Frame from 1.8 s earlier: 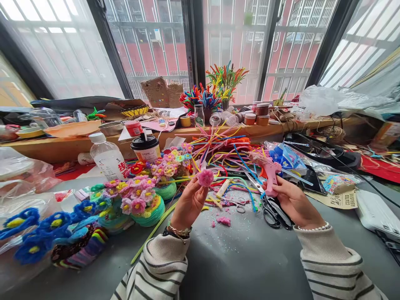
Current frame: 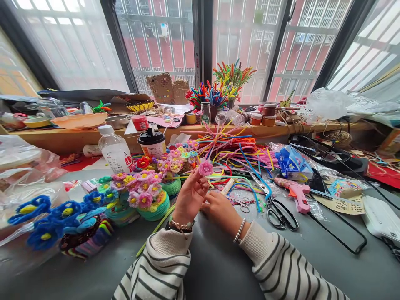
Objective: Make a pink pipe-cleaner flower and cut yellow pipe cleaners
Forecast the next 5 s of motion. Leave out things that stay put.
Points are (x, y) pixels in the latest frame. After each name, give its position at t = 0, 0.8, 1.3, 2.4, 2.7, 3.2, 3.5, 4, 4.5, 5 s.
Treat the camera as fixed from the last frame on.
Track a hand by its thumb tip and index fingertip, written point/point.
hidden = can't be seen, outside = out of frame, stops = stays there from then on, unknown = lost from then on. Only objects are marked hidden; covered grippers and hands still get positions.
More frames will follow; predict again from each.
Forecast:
pink pipe-cleaner flower: (206, 167) (214, 180) (219, 182) (228, 186) (230, 186) stops
left hand: (198, 172)/(198, 173) (210, 180)/(210, 175) (215, 182)/(214, 177) (221, 183)/(220, 182) (222, 184)/(221, 183) stops
right hand: (202, 208)/(200, 210) (237, 189)/(231, 185) (238, 187)/(235, 185) (237, 188)/(234, 186) (237, 187)/(234, 187) (241, 186)/(238, 186) (240, 187)/(237, 187) stops

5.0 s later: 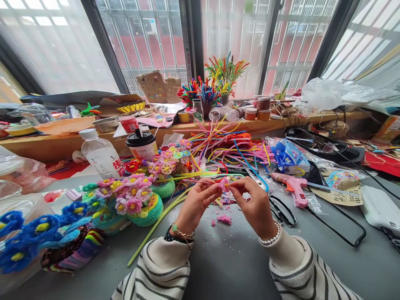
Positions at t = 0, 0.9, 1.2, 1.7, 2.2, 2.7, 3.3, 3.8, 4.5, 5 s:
pink pipe-cleaner flower: (225, 185) (225, 186) (226, 186) (224, 185) (222, 185) (215, 182) (209, 183) (207, 180) (210, 186) (204, 179)
cream lighter: (223, 186) (223, 186) (223, 186) (223, 186) (223, 186) (223, 186) (223, 186) (223, 186) (229, 181) (233, 177)
right hand: (232, 187)/(229, 188) (233, 188)/(231, 189) (233, 189)/(230, 190) (232, 189)/(229, 190) (229, 189)/(227, 190) (230, 188)/(228, 190) (211, 211)/(211, 214) (223, 194)/(223, 202) (223, 189)/(219, 190) (233, 179)/(234, 177)

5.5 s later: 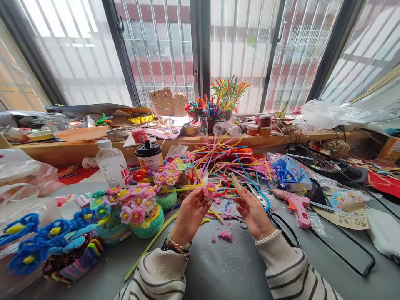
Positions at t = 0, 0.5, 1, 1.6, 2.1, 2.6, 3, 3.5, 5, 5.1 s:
pink pipe-cleaner flower: (210, 190) (212, 187) (215, 182) (218, 182) (216, 182) (216, 185) (217, 184) (217, 185) stops
cream lighter: (237, 185) (241, 191) (228, 198) (224, 196) stops
left hand: (201, 189)/(203, 189) (206, 190)/(206, 185) (209, 181)/(205, 175) (209, 181)/(203, 177) (209, 183)/(203, 179) (210, 184)/(204, 180) stops
right hand: (239, 190)/(238, 186) (238, 191)/(238, 189) (233, 187)/(222, 201) (225, 185)/(223, 207) (228, 185)/(224, 209) (227, 186)/(225, 209) stops

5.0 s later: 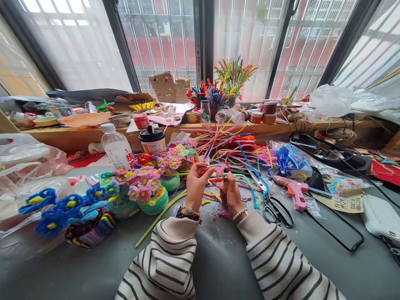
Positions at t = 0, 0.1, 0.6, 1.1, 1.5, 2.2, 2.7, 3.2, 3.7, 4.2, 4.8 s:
pink pipe-cleaner flower: (219, 171) (219, 171) (218, 170) (218, 170) (218, 170) (217, 170) (216, 170) (219, 169) (220, 165) (211, 161) (217, 167)
cream lighter: (225, 180) (225, 180) (226, 182) (224, 183) (224, 183) (225, 183) (238, 183) (246, 173) (238, 178) (236, 180) hidden
left hand: (214, 169)/(207, 166) (213, 169)/(207, 166) (212, 168)/(206, 166) (212, 168)/(206, 166) (212, 168)/(206, 166) (212, 167)/(206, 166) (210, 168)/(207, 167) (212, 170)/(210, 170) (215, 171)/(217, 166) (216, 172)/(214, 169) (223, 177)/(221, 173)
right hand: (228, 172)/(227, 192) (229, 172)/(227, 192) (230, 173)/(228, 192) (227, 173)/(228, 193) (226, 174)/(227, 193) (227, 174)/(228, 194) (249, 170)/(234, 188) (242, 178)/(240, 172) (242, 181)/(238, 180) (242, 181)/(240, 177) (218, 193)/(220, 195)

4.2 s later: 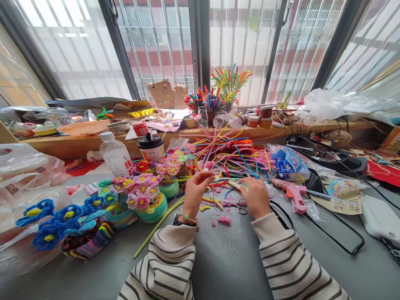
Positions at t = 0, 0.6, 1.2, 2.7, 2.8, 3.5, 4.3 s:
pink pipe-cleaner flower: (209, 167) (216, 173) (214, 178) hidden hidden hidden hidden
left hand: (215, 177)/(213, 175) (222, 182)/(220, 178) (218, 182)/(218, 179) (183, 151)/(179, 151) (183, 153)/(179, 152) (179, 144)/(185, 138) (177, 144)/(181, 133)
right hand: (241, 185)/(239, 182) (218, 198)/(219, 200) (223, 193)/(222, 196) (221, 195)/(221, 191) (221, 196)/(220, 191) (222, 196)/(221, 191) (226, 195)/(220, 190)

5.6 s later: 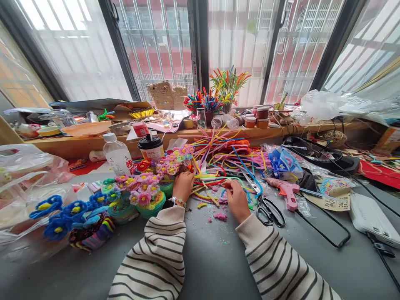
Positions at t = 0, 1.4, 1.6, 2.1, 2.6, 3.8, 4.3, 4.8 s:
left hand: (194, 179)/(197, 176) (196, 177)/(196, 173) (200, 184)/(197, 183) (197, 185)/(197, 185) (199, 186)/(198, 183) (195, 179)/(198, 178) (185, 171)/(188, 161) (183, 169)/(184, 160)
right hand: (228, 189)/(222, 186) (227, 188)/(222, 184) (224, 189)/(221, 186) (219, 199)/(217, 200) (218, 196)/(216, 195) (203, 189)/(203, 183) (205, 189)/(208, 183) (205, 190)/(208, 184)

